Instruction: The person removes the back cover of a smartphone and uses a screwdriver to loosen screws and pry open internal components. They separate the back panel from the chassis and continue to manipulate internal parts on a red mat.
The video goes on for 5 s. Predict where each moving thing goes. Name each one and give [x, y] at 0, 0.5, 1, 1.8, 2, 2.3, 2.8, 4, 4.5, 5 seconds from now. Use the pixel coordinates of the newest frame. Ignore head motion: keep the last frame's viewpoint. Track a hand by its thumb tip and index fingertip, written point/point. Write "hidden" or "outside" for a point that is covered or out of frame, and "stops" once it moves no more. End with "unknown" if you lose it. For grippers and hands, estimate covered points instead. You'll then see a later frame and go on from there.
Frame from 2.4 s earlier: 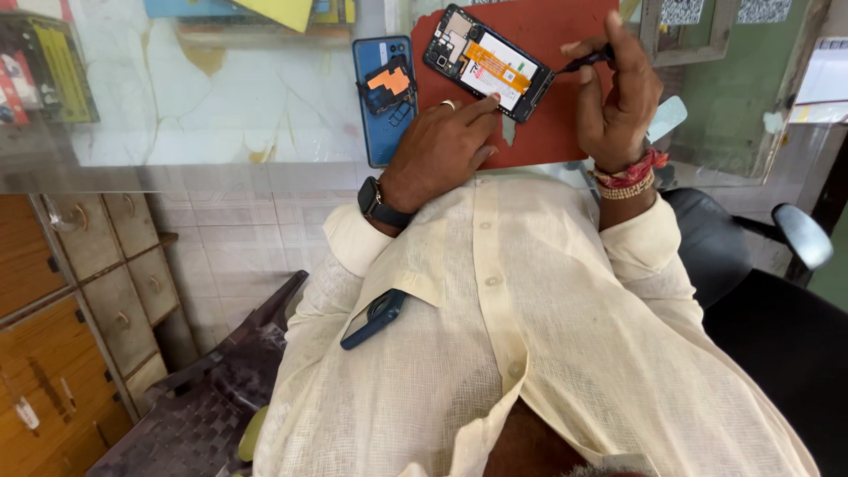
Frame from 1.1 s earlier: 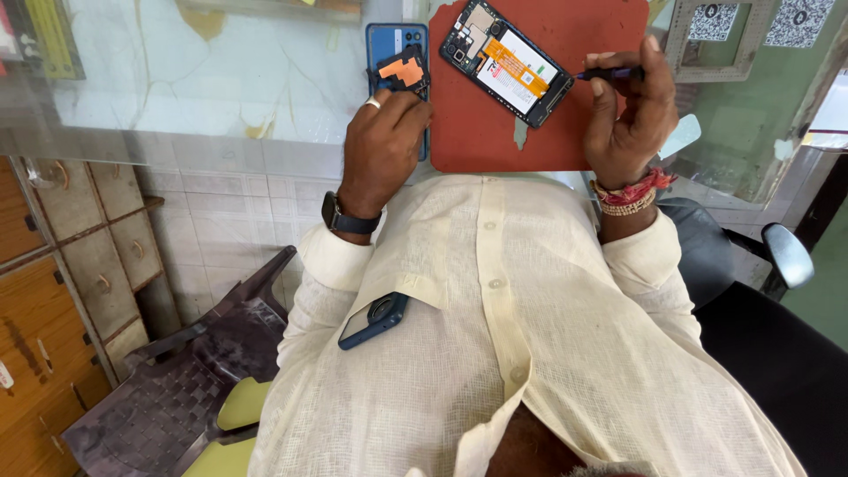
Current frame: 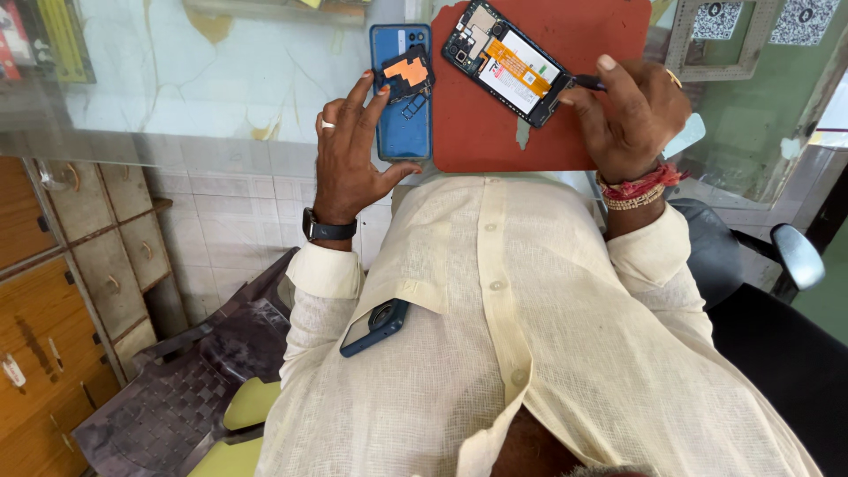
small dark screwdriver: [590, 82] hidden hidden hidden [585, 40] [588, 38] [591, 72] [543, 95] stops
left hand: [422, 175]/[385, 91] [417, 164]/[374, 96] [414, 149]/[370, 99] [496, 150]/[499, 115] [491, 147]/[495, 108] [491, 118]/[488, 101] [510, 102]/[502, 101] [369, 95]/[362, 70] [363, 87]/[351, 64] [364, 86]/[352, 63]
right hand: [570, 87]/[606, 57] [577, 72]/[583, 40] [578, 75]/[594, 27] [585, 68]/[599, 21] [584, 49]/outside [588, 42]/outside [578, 82]/[635, 35] [548, 98]/[550, 80] [537, 91]/[560, 72] [531, 93]/[554, 75]

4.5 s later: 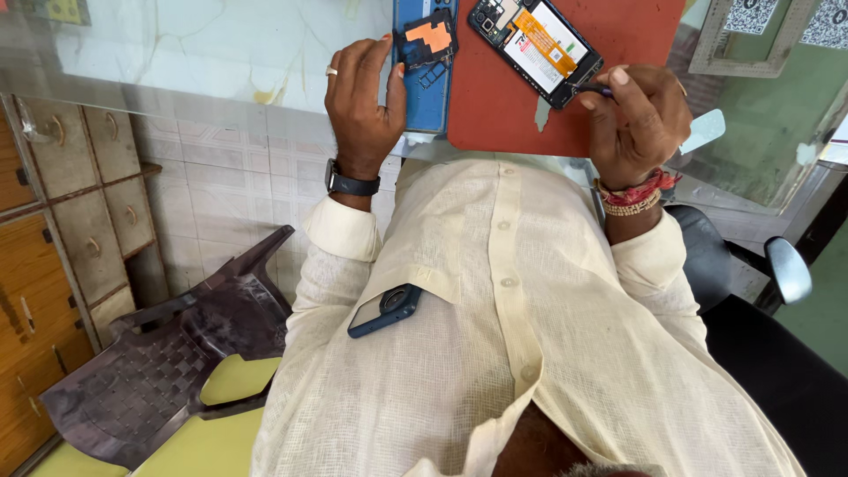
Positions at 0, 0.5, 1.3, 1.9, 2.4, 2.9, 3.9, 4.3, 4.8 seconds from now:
small dark screwdriver: [599, 89] [596, 89] [590, 80] hidden hidden hidden [639, 80] [631, 84] [616, 87]
left hand: [396, 65]/[387, 38] [396, 64]/[388, 38] [405, 69]/[391, 38] [413, 73]/[399, 43] [415, 67]/[406, 36] [414, 64]/[405, 34] [567, 81]/[567, 76] [563, 82]/[567, 71] [564, 78]/[569, 65]
right hand: [583, 87]/[617, 69] [578, 88]/[610, 71] [602, 77]/[592, 60] [596, 73]/[600, 51] [588, 65]/[593, 47] [586, 74]/[606, 39] [620, 80]/[690, 46] [611, 82]/[672, 53] [631, 91]/[635, 65]

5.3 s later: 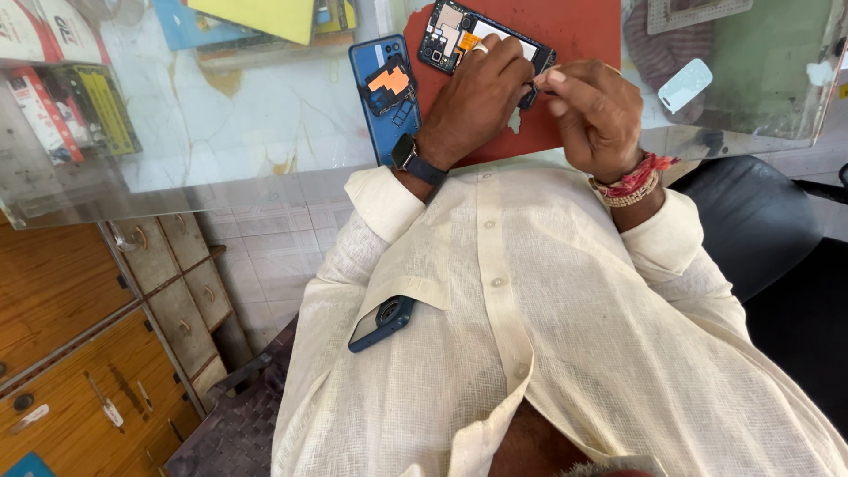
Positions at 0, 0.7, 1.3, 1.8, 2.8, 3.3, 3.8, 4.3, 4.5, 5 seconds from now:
small dark screwdriver: [541, 83] [546, 89] [551, 94] [544, 93] [535, 101] [554, 82] [576, 87] [532, 105] [528, 107] [504, 112]
left hand: [529, 88]/[525, 79] [526, 87]/[522, 76] [520, 91]/[520, 79] [523, 88]/[521, 78] [395, 131]/[387, 126] [494, 130]/[488, 119] [491, 114]/[486, 109] [457, 145]/[448, 139] [465, 149]/[457, 144] [498, 126]/[495, 127]
right hand: [553, 101]/[551, 80] [542, 102]/[548, 91] [547, 97]/[556, 81] [539, 102]/[549, 88] [534, 98]/[535, 70] [553, 81]/[566, 49] [564, 95]/[610, 50] [531, 103]/[548, 75] [525, 105]/[537, 81] [501, 119]/[508, 104]

